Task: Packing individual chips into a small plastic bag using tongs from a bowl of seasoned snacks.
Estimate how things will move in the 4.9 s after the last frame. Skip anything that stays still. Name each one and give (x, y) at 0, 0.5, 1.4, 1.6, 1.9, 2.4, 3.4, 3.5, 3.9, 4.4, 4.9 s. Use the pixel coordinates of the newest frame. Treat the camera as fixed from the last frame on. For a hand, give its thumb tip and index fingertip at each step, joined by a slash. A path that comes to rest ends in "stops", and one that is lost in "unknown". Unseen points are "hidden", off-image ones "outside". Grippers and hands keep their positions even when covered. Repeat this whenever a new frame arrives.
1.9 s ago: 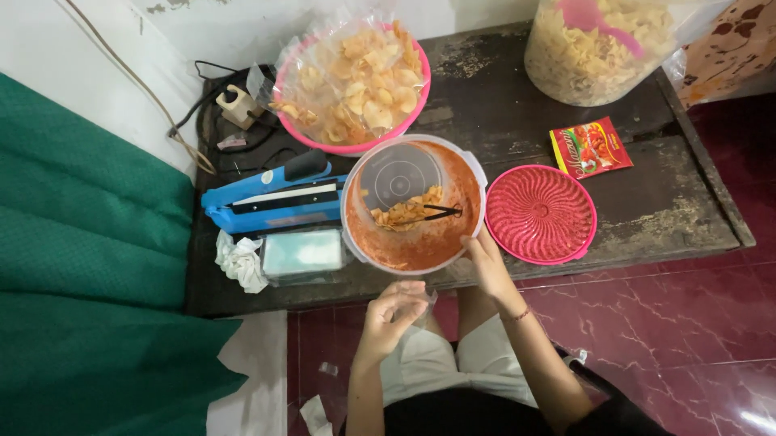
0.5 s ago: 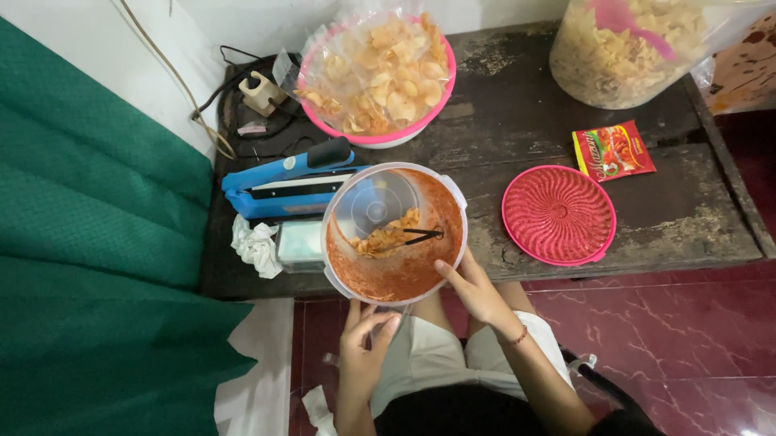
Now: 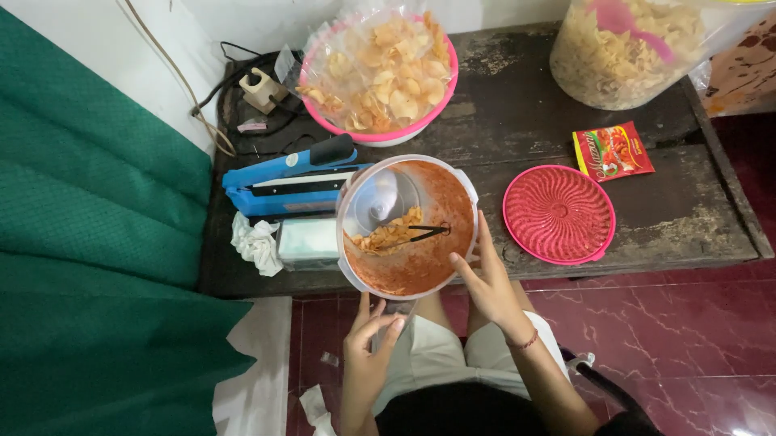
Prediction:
clear round plastic tub of seasoned chips: (407, 226) (391, 234) stops
metal tongs with black handles: (422, 234) (422, 234) hidden hidden hidden hidden hidden hidden (373, 245) (405, 224) (420, 239)
small clear plastic bag: (393, 322) (374, 322) (352, 329) (354, 331) (368, 332) (376, 330) (376, 330) (377, 329) (374, 329) (373, 309) (365, 285)
seasoned chip: hidden hidden hidden hidden hidden hidden hidden hidden hidden (369, 232) (375, 252)
left hand: (404, 327)/(404, 320) (384, 322)/(385, 315) (364, 331)/(358, 321) (372, 330)/(371, 324) (376, 335)/(382, 329) (381, 327)/(391, 322) (384, 321)/(394, 315) (384, 320)/(393, 315) (379, 318)/(390, 316) (379, 312)/(385, 308) (392, 290)/(377, 285)
right hand: (454, 259)/(478, 211) (440, 277)/(454, 234) (407, 255)/(394, 232) (408, 235)/(410, 232) (413, 239)/(414, 239) (399, 225)/(403, 222) (398, 225)/(404, 226) (399, 222)/(404, 225) (404, 223)/(390, 219) (446, 235)/(421, 216) (446, 253)/(418, 239)

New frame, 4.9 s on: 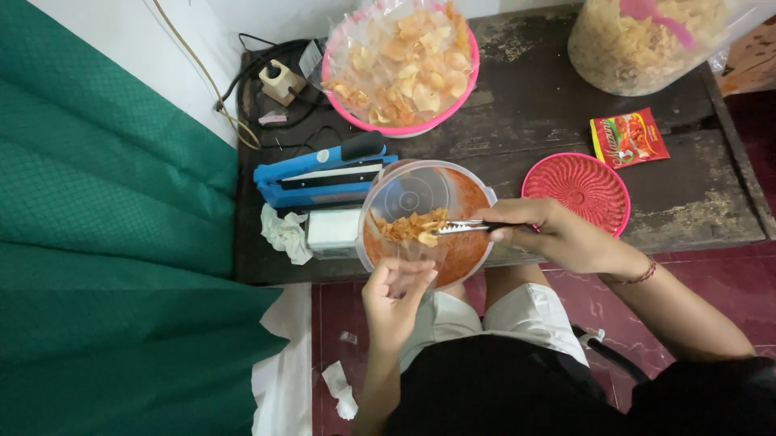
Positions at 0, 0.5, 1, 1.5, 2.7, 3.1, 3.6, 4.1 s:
metal tongs with black handles: (478, 226) (478, 231) (480, 233) (481, 237) hidden (412, 229) (456, 203) (455, 231)
small clear plastic bag: (412, 269) (411, 263) (415, 260) (415, 261) (362, 269) (363, 268) (385, 262) (395, 265)
seasoned chip: (427, 239) (426, 245) (421, 246) (427, 260) (390, 285) (391, 286) (399, 288) (411, 286)
seasoned chip: hidden hidden hidden hidden hidden hidden (408, 207) (411, 242)
left hand: (439, 273)/(423, 269) (442, 267)/(419, 266) (446, 266)/(428, 259) (445, 270)/(426, 258) (355, 263)/(356, 262) (355, 263)/(356, 262) (378, 260)/(373, 258) (419, 266)/(406, 254)
right hand: (496, 238)/(468, 226) (498, 238)/(467, 225) (497, 244)/(465, 230) (501, 247)/(467, 230) (432, 229)/(428, 230) (432, 222)/(428, 224) (470, 213)/(449, 201) (481, 236)/(445, 229)

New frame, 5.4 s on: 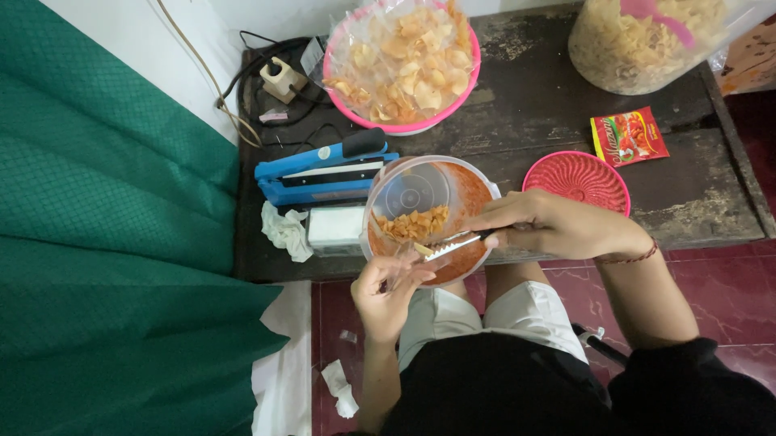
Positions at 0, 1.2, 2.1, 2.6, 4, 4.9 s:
metal tongs with black handles: (470, 237) (471, 232) (476, 234) (465, 210) (420, 222) (447, 231)
small clear plastic bag: (400, 266) (404, 264) (408, 261) (383, 257) (333, 266) (346, 253)
left hand: (440, 273)/(415, 269) (431, 275)/(413, 266) (433, 278)/(420, 261) (381, 258)/(383, 245) (322, 264)/(320, 239) (381, 262)/(358, 238)
right hand: (489, 240)/(450, 235) (498, 243)/(460, 229) (505, 245)/(465, 231) (479, 226)/(461, 209) (444, 222)/(439, 226) (460, 241)/(450, 235)

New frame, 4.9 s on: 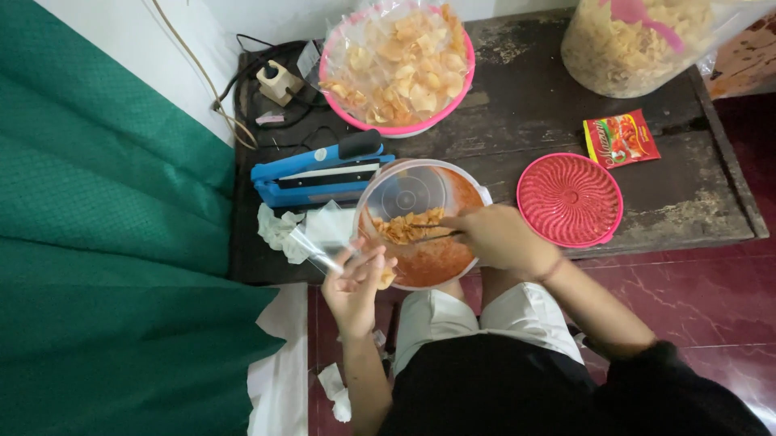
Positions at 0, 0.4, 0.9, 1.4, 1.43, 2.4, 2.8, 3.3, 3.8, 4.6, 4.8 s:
metal tongs with black handles: (445, 230) (431, 228) (418, 226) (463, 207) (463, 206) (473, 232) (473, 234) (480, 237) (483, 216) (432, 221) (424, 222)
small clear plastic bag: (344, 252) (343, 251) (347, 244) (375, 250) (378, 252) (412, 260) (410, 261) (406, 261) (393, 261) (341, 267) (341, 267)
seasoned chip: hidden hidden hidden (414, 198) (417, 195) (421, 225) (417, 227) hidden hidden hidden hidden
left hand: (379, 261)/(356, 237) (380, 262)/(364, 249) (382, 260)/(368, 244) (411, 271)/(389, 243) (415, 272)/(393, 244) (449, 282)/(435, 258) (446, 279)/(434, 255) (437, 281)/(423, 251) (428, 278)/(412, 249) (384, 275)/(361, 255) (387, 276)/(364, 254)
right hand: (457, 240)/(447, 234) (435, 225)/(434, 230) (439, 227)/(438, 233) (480, 219)/(462, 208) (483, 219)/(462, 209) (489, 239)/(457, 229) (485, 241)/(452, 229) (508, 261)/(468, 227) (506, 239)/(469, 201) (418, 221)/(423, 227) (418, 220)/(424, 229)

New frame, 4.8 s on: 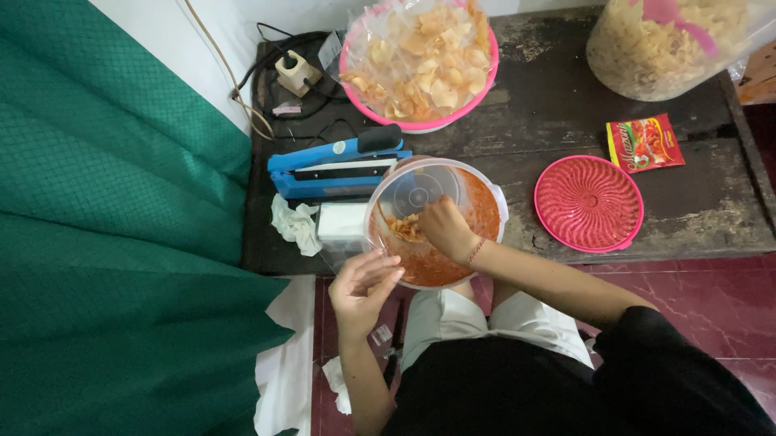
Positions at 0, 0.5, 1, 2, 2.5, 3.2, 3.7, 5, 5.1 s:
clear round plastic tub of seasoned chips: (434, 223) (434, 223) (434, 223) (434, 223) (434, 223) (434, 223) (434, 223) (456, 217) (457, 217)
metal tongs with black handles: (440, 221) (422, 221) (473, 196) (472, 227) (475, 226) (461, 223) hidden (441, 218) (439, 218)
small clear plastic bag: (355, 263) (354, 261) (381, 254) (402, 253) (403, 254) (370, 267) (358, 266) (368, 263) (367, 263)
seasoned chip: hidden hidden (421, 193) (420, 235) (419, 226) hidden hidden hidden hidden
left hand: (401, 274)/(379, 250) (398, 273)/(377, 250) (416, 272)/(396, 247) (424, 259)/(410, 245) (423, 260)/(407, 242) (413, 264)/(388, 246) (400, 263)/(376, 248) (409, 263)/(389, 243) (407, 263)/(387, 243)
right hand: (431, 219)/(437, 228) (444, 212)/(445, 217) (490, 203)/(478, 193) (506, 228)/(478, 221) (512, 239)/(477, 206) (474, 229)/(467, 216) (457, 220)/(453, 222) stops

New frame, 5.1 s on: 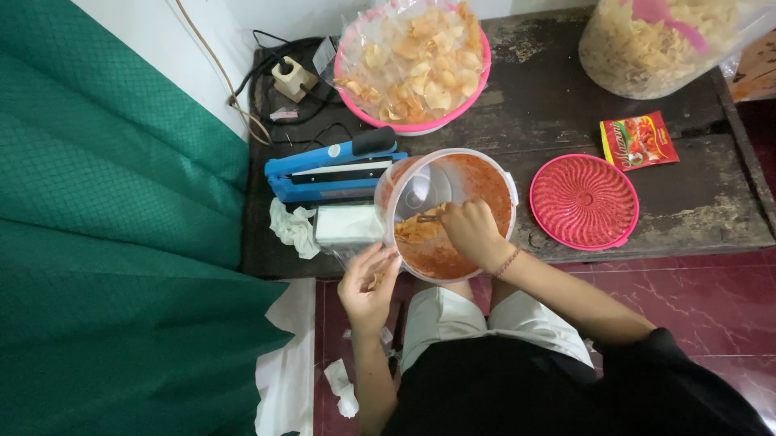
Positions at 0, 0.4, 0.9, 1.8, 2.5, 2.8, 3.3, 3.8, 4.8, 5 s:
clear round plastic tub of seasoned chips: (449, 214) (443, 217) (435, 223) stops
metal tongs with black handles: (433, 218) (441, 212) (470, 210) (481, 229) (481, 232) (481, 225) (436, 225) (421, 227) (428, 223) (438, 215)
small clear plastic bag: (361, 263) (351, 258) (353, 259) (419, 263) (416, 263) (411, 263) (339, 271) (352, 264) stops
seasoned chip: hidden (407, 210) (423, 207) (424, 235) (415, 241) (417, 288) (365, 278) (374, 270) stops
left hand: (401, 262)/(381, 243) (389, 261)/(369, 243) (392, 264)/(371, 245) (454, 303)/(445, 268) (452, 302)/(442, 267) (444, 297)/(431, 265) (386, 280)/(361, 254) (395, 270)/(373, 247) stops
right hand: (456, 217)/(449, 221) (466, 220)/(457, 222) (485, 224)/(469, 209) (494, 237)/(464, 221) (494, 239)/(465, 224) (492, 236)/(466, 218) (449, 231)/(444, 223) (437, 212)/(437, 222) (448, 222)/(445, 223) (454, 223)/(452, 218)

